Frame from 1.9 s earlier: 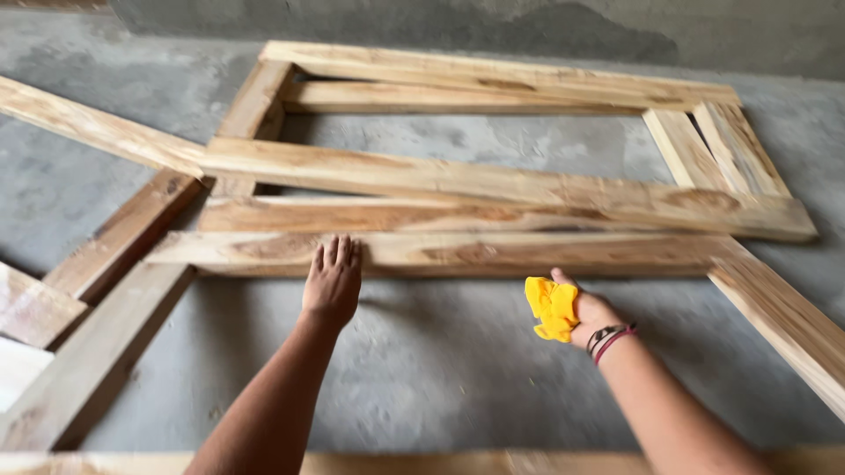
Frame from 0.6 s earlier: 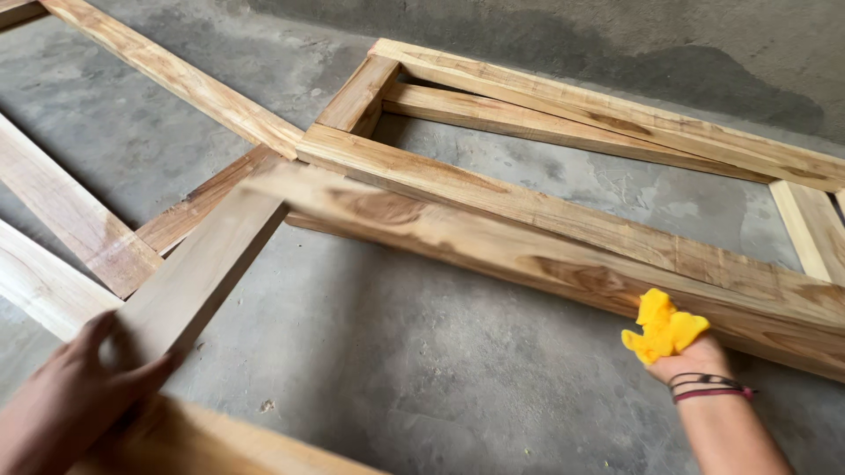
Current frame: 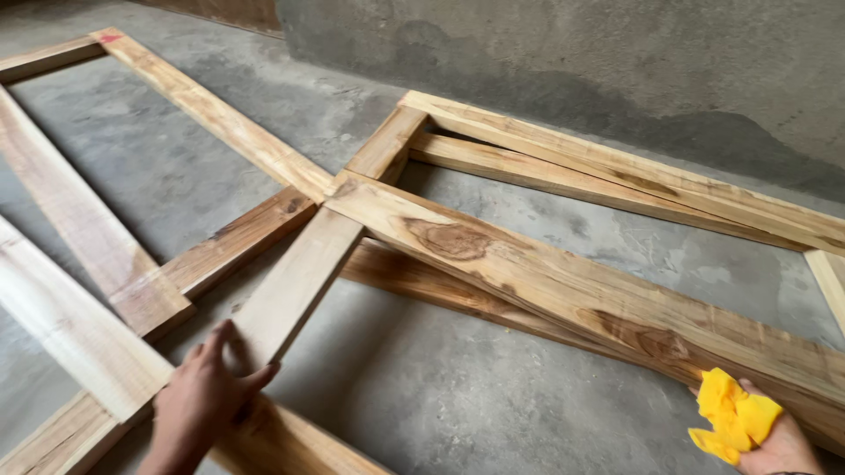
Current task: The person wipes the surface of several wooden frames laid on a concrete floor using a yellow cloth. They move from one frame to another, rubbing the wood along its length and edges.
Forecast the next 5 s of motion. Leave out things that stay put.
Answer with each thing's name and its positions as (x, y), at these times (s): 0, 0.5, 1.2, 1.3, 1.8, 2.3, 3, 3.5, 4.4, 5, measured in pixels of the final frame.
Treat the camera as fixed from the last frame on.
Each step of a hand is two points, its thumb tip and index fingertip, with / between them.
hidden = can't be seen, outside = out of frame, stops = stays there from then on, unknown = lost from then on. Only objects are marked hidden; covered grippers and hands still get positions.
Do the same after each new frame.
yellow cloth: (730, 417) outside outside outside outside outside outside (671, 344) (765, 371) (587, 285)
knotted wooden frame: (561, 389) (557, 401) (578, 418) stops
left hand: (278, 372)/(223, 328) (273, 386)/(230, 342) outside/(491, 469) outside outside outside outside/(648, 463) (634, 392)/(618, 321) (605, 372)/(618, 316) (525, 322)/(502, 253)
right hand: (748, 385)/(722, 385) (743, 417)/(750, 439) outside outside outside outside outside/(673, 458) (666, 370)/(673, 326) (762, 408)/(756, 361) (583, 320)/(575, 277)

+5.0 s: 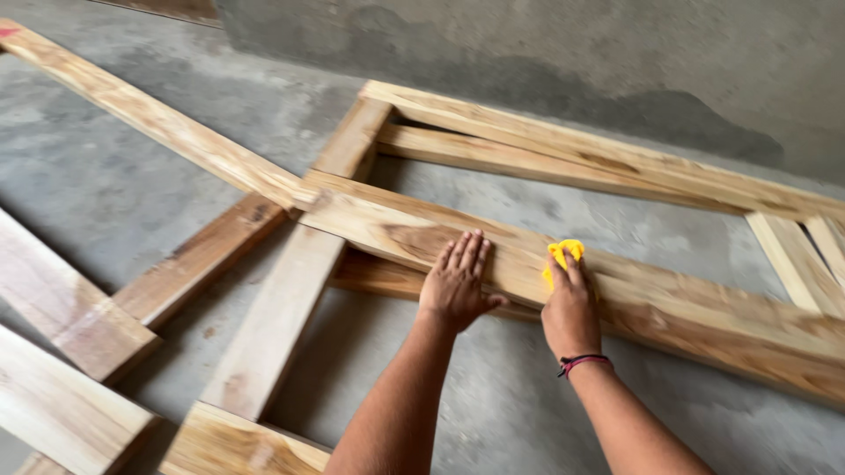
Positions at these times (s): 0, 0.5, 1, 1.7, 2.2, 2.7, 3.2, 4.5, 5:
yellow cloth: (564, 260) (487, 231) (341, 217) (167, 467) (287, 328) (284, 383) (283, 455) outside outside
left hand: (511, 299)/(485, 237) (362, 260)/(328, 218) (314, 251)/(286, 228) (284, 293)/(253, 269) (249, 324)/(261, 302) (267, 393)/(278, 366) outside/(303, 457) outside/(431, 458) outside
right hand: (562, 292)/(552, 254) (490, 260)/(472, 226) (337, 241)/(330, 219) outside (282, 360)/(278, 315) (294, 394)/(277, 363) (323, 414)/(296, 385) outside outside

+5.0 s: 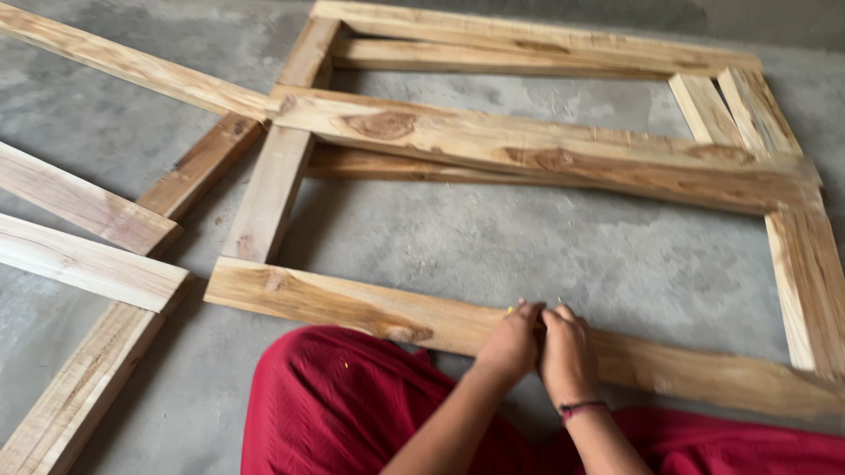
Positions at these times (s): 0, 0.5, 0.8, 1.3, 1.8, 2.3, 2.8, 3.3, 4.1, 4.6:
yellow cloth: (535, 327) (506, 323) (551, 341) (509, 331) (575, 296) (589, 295) (588, 292) (610, 273) (579, 240) (579, 240)
knotted wooden frame: (522, 240) (522, 240) (522, 240) (522, 240) (522, 240) (522, 240) (522, 240) (522, 240) (522, 240) (518, 223)
left hand: (530, 328)/(543, 303) (489, 311)/(492, 305) (538, 335)/(534, 313) (495, 315)/(496, 298) (541, 316)/(544, 254) (569, 261)/(558, 241) (565, 284)/(564, 280) (528, 313)/(523, 295) (546, 335)/(517, 292) (493, 311)/(493, 312)
right hand: (548, 326)/(539, 317) (504, 311)/(496, 307) (546, 312)/(543, 318) (515, 303)/(513, 309) (573, 288)/(563, 261) (580, 298)/(585, 251) (591, 290)/(581, 264) (593, 276)/(628, 249) (599, 372)/(566, 303) (572, 353)/(542, 277)

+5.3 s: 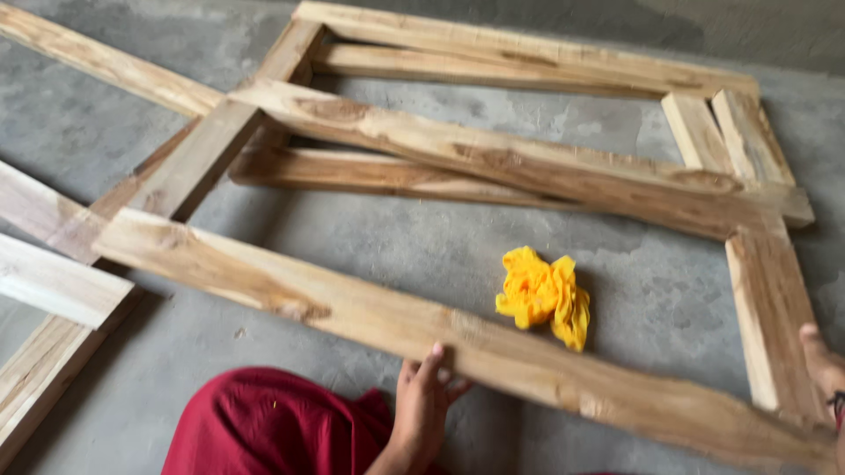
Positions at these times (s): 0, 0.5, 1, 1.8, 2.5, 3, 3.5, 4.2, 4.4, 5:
knotted wooden frame: (482, 251) (516, 208) (392, 222) (244, 187) (15, 175) outside outside outside outside outside
left hand: (438, 348)/(439, 342) (440, 309)/(427, 290) (321, 305)/(315, 298) (165, 259)/(194, 271) (24, 328)/outside (18, 327)/outside (178, 308)/(120, 262) (135, 332)/(87, 277) (99, 322)/(52, 268) (67, 330)/(27, 266)
right hand: (754, 314)/(775, 309) (712, 320)/(732, 327) (648, 237)/(667, 252) (516, 183)/(534, 202) (249, 215)/(260, 230) (181, 279)/(222, 293) (226, 242)/(163, 232) (168, 258)/(104, 250) (153, 253)/(95, 243) (132, 263)/(75, 245)

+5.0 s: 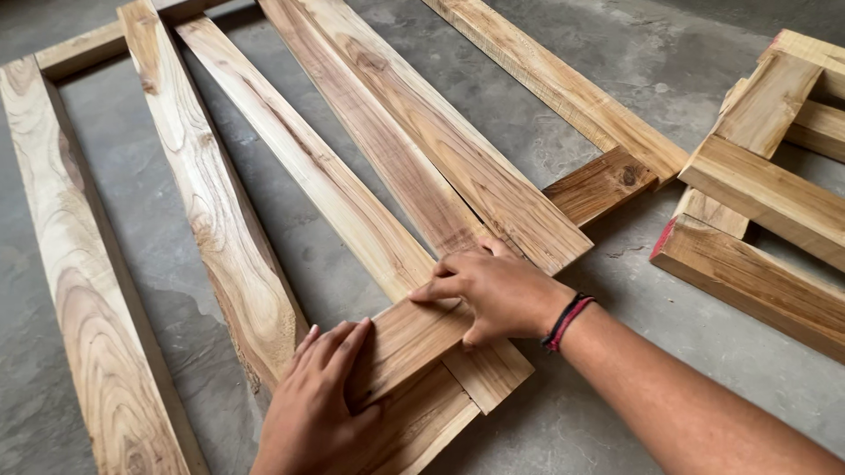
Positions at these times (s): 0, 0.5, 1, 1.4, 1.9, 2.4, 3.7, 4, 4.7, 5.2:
knotted wooden frame: (306, 132) (305, 136) (313, 151) (316, 146) (290, 127) (333, 170) stops
pale wooden frame: (799, 139) (799, 139) (799, 139) (799, 139) (799, 139) (799, 139) (799, 139) (799, 139) outside outside
left hand: (376, 410)/(365, 313) (424, 365)/(375, 291) (412, 356)/(380, 304) (418, 358)/(387, 302) (458, 366)/(386, 311) (482, 366)/(403, 292) outside outside outside outside
right hand: (465, 352)/(409, 297) (461, 320)/(404, 281) (456, 322)/(401, 286) (474, 334)/(417, 295) (479, 384)/(477, 306) (558, 374)/(556, 302) outside outside outside outside

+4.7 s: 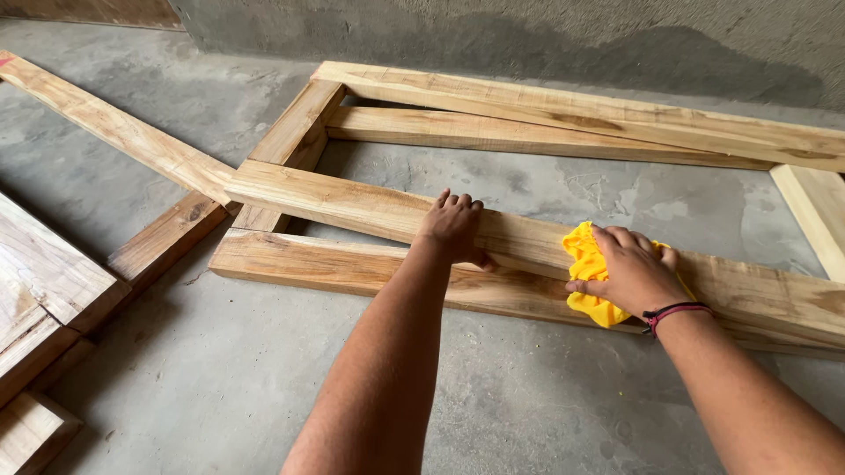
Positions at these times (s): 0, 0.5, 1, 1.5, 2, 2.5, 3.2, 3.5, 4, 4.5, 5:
yellow cloth: (601, 273) (611, 282) (611, 310) (633, 335) (668, 343) (693, 345) (753, 343) (844, 421) outside outside outside
pale wooden frame: (561, 178) (559, 183) (562, 202) (556, 203) (561, 199) (550, 189) (543, 188) (542, 233) (539, 310) (526, 371) (540, 398)
left hand: (491, 277)/(474, 204) (498, 294)/(474, 219) (490, 315)/(471, 239) (504, 326)/(491, 241) (530, 321)/(516, 242) (524, 310)/(517, 244) (549, 327)/(528, 254) (520, 375)/(504, 294) outside/(491, 394) outside/(464, 457) outside/(461, 409)
right hand: (566, 291)/(594, 228) (578, 303)/(598, 240) (577, 327)/(586, 259) (640, 344)/(639, 309) (708, 321)/(749, 311) (738, 336)/(777, 349) (796, 320)/outside outside outside/(732, 425) outside/(673, 467) outside

